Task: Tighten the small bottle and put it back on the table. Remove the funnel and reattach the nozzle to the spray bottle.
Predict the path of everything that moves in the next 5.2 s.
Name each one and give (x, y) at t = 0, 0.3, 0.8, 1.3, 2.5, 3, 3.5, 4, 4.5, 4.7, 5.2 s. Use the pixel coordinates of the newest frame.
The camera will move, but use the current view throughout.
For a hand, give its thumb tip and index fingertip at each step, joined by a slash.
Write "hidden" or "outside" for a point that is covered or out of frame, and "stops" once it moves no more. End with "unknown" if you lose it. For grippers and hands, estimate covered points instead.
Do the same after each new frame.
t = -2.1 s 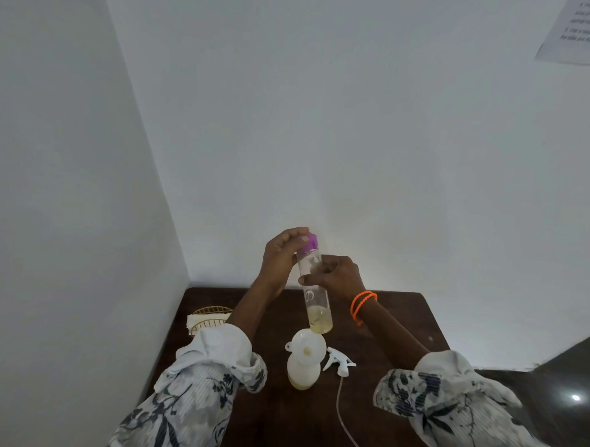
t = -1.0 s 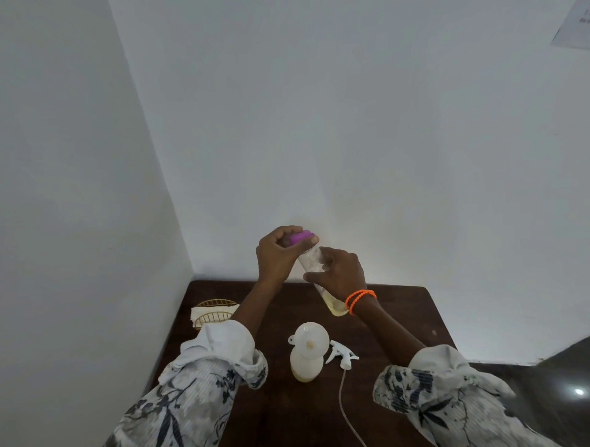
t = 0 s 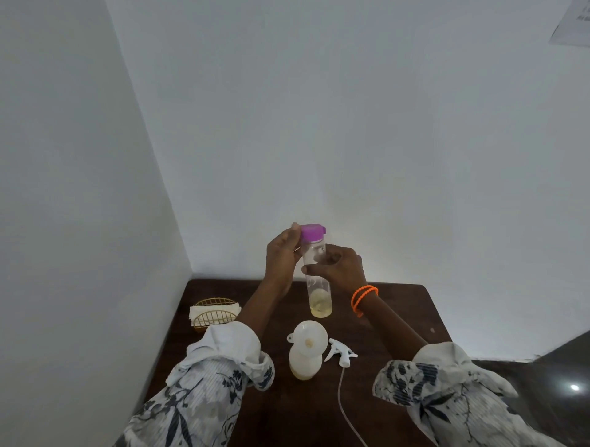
small clear bottle with purple cap: (316, 272) (314, 270) (313, 269) (311, 267) (273, 272) (262, 280) stops
white plastic funnel: (310, 338) (310, 338) (310, 338) (310, 338) (310, 338) (310, 338) (310, 338) (310, 337) (310, 337) (311, 332) (304, 284)
left hand: (299, 227)/(307, 231) (299, 225)/(303, 230) (294, 221)/(307, 232) (308, 228)/(304, 228) (275, 265)/(272, 251) (266, 272)/(255, 257) (278, 291)/(276, 295) (293, 339)/(292, 335) (292, 337)/(292, 339) (290, 329)/(293, 331) (291, 288)/(291, 290)
right hand: (304, 267)/(316, 263) (304, 265)/(313, 261) (302, 265)/(311, 259) (300, 262)/(309, 253) (272, 270)/(274, 257) (269, 276)/(271, 262) (306, 291)/(303, 293) (326, 333)/(324, 329) (325, 335)/(325, 332) (326, 326)/(325, 325) (319, 297)/(316, 291)

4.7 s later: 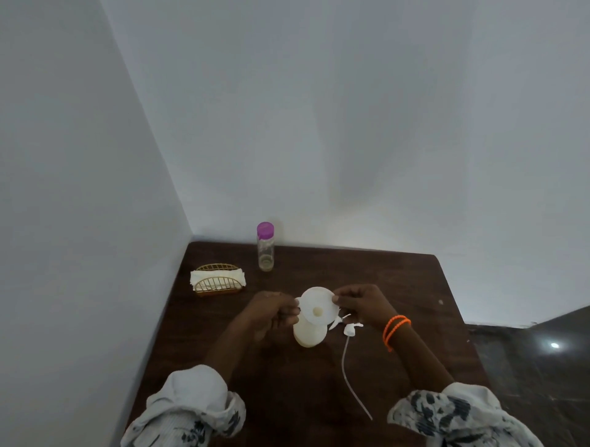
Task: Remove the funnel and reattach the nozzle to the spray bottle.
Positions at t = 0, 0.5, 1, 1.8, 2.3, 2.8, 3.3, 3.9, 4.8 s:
white plastic funnel: (318, 306) (311, 253) (299, 263) stops
translucent white spray bottle: (310, 332) (310, 332) (310, 332) (310, 332) (310, 329) (309, 324) (304, 318) (312, 314) (320, 292)
white trigger nozzle with tube: (348, 325) (348, 325) (348, 325) (348, 325) (344, 317) (355, 297) (384, 241) (380, 234) (331, 260)
left hand: (296, 303)/(298, 304) (298, 258)/(297, 260) (291, 278)/(291, 274) (285, 291)/(286, 286) (309, 357)/(305, 310) (318, 344)/(303, 303) (315, 343)/(303, 301) (322, 342)/(309, 299) (333, 317)/(314, 272)
right hand: (334, 301)/(333, 299) (328, 268)/(324, 262) (302, 272)/(307, 265) (329, 282)/(330, 274) (339, 330)/(352, 322) (351, 308)/(357, 305) (379, 247)/(378, 244) (373, 244)/(379, 241) (325, 280)/(330, 266)

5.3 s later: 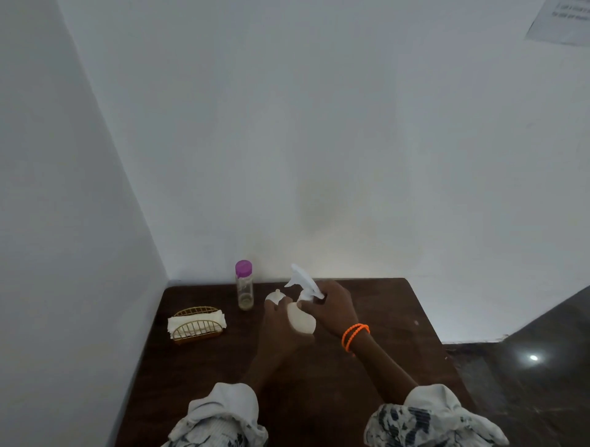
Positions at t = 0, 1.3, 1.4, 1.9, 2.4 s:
translucent white spray bottle: (301, 319) (294, 311) (292, 311) (300, 320) (302, 323)
right hand: (300, 305)/(306, 299) (291, 311)/(299, 285) (301, 320)/(300, 291) (294, 306)/(308, 281) (298, 304)/(300, 283)

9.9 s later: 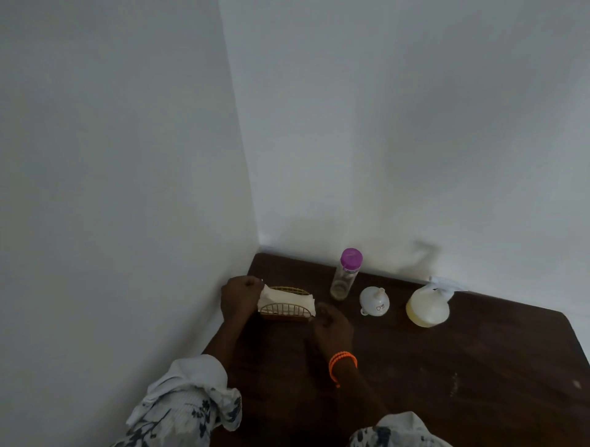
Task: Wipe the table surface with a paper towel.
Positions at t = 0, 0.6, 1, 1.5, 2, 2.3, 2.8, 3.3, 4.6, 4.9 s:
folded white paper towel: (286, 299) (345, 293) (341, 349) (338, 343) (328, 340) (336, 391) (365, 364) (386, 382) outside (472, 374)
left hand: (260, 281)/(261, 284) (339, 280)/(337, 276) (309, 353)/(307, 337) (334, 365)/(332, 335) (318, 362)/(318, 334) (325, 430)/(323, 401) (358, 387)/(354, 360) (377, 409)/(373, 383) outside (473, 396)/(460, 364)
right hand: (312, 322)/(316, 305) (347, 306)/(347, 301) (364, 388)/(357, 379) (338, 371)/(338, 342) (328, 366)/(329, 341) (335, 430)/(335, 397) (367, 393)/(365, 366) (387, 421)/(385, 391) outside (484, 406)/(476, 377)

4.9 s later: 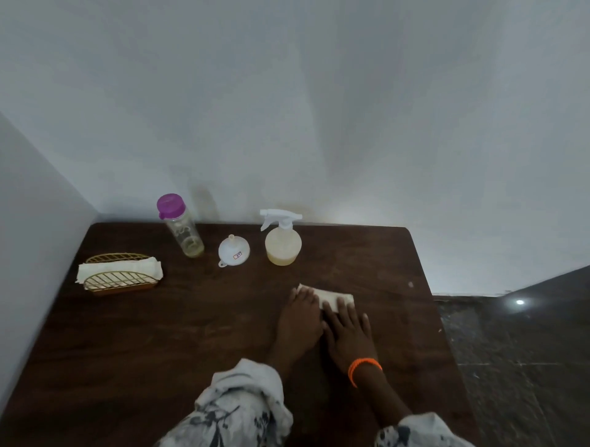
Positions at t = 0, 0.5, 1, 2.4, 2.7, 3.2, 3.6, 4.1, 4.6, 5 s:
folded white paper towel: (325, 298) (233, 285) (130, 351) (231, 414) (309, 406) (353, 319) (297, 284) (167, 301) (209, 370) (190, 341)
left hand: (322, 318)/(315, 292) (225, 304)/(223, 279) (104, 394)/(117, 363) outside/(218, 446) outside/(287, 435) (339, 336)/(339, 314) (284, 299)/(286, 280) (154, 326)/(159, 306) (190, 432)/(200, 404) (172, 379)/(176, 347)
right hand: (327, 324)/(327, 300) (232, 310)/(235, 286) (128, 394)/(132, 359) outside/(235, 427) outside/(314, 422) (357, 346)/(358, 322) (298, 297)/(300, 281) (166, 322)/(173, 301) (204, 406)/(211, 382) (194, 370)/(199, 346)

